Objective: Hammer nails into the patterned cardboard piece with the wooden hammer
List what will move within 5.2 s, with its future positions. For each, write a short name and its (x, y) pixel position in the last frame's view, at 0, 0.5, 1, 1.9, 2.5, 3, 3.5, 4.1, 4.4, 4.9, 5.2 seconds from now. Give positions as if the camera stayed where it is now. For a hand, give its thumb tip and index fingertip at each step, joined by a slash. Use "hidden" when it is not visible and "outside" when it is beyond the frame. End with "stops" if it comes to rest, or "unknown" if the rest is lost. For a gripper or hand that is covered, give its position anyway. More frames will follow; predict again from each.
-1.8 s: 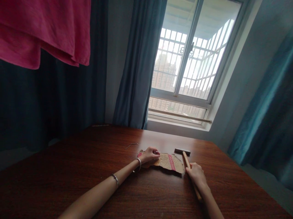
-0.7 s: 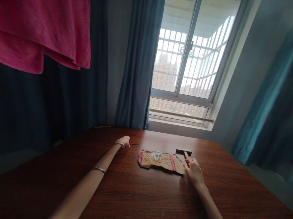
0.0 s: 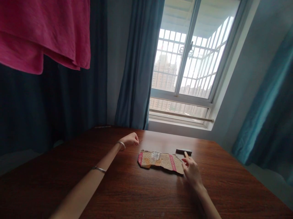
wooden-handled hammer: (190, 168) (190, 168) (190, 168) (190, 168) (190, 168) (190, 168) (191, 168) (189, 161) (181, 163) stops
small metal nail: (138, 144) (170, 160) (169, 156) (162, 156) stops
left hand: (139, 144)/(138, 145) (170, 162)/(169, 163) (156, 143)/(158, 143) (156, 147)/(157, 145) (162, 156)/(163, 154) stops
right hand: (183, 162)/(181, 161) (173, 161)/(170, 159) (171, 155)/(169, 155) (163, 154)/(162, 154) (163, 156)/(161, 157) (164, 157)/(161, 157) (192, 169)/(194, 169) (189, 161)/(187, 165) (183, 163)/(180, 167) (182, 163)/(181, 169) (182, 164)/(181, 170)

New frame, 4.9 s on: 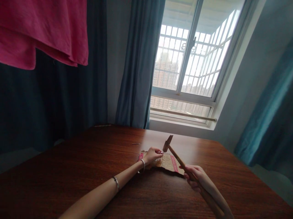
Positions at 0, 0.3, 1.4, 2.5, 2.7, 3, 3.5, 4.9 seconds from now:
wooden-handled hammer: (183, 165) (182, 166) (182, 166) (183, 166) (183, 166) (185, 164) (189, 167) (189, 169)
left hand: (163, 155)/(163, 155) (163, 155)/(163, 155) (163, 156)/(163, 156) (163, 156)/(163, 156) (163, 156)/(163, 156) (163, 156)/(162, 156) (163, 156)/(163, 156) (138, 144)/(139, 144)
right hand: (185, 165)/(184, 172) (185, 166)/(184, 173) (185, 166)/(185, 174) (185, 165)/(185, 174) (185, 165)/(183, 172) (186, 164)/(186, 171) (188, 167)/(187, 168) (191, 172)/(190, 174)

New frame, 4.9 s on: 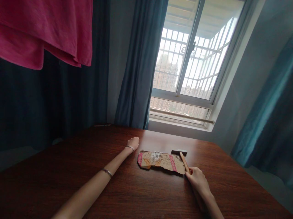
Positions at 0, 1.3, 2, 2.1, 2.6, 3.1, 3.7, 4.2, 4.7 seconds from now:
small metal nail: hidden (143, 140) (167, 148) (167, 148) (170, 153) (164, 155) stops
left hand: (138, 143)/(138, 143) (141, 143)/(143, 141) (169, 150)/(165, 149) (169, 151)/(165, 149) (156, 141)/(156, 139) (158, 144)/(158, 144) (162, 150)/(161, 148) (165, 155)/(163, 154) (165, 156)/(163, 154)
right hand: (188, 172)/(187, 173) (189, 163)/(189, 161) (169, 147)/(167, 145) (169, 148)/(167, 146) (171, 151)/(170, 151) (166, 154)/(164, 153) (165, 155)/(163, 155) stops

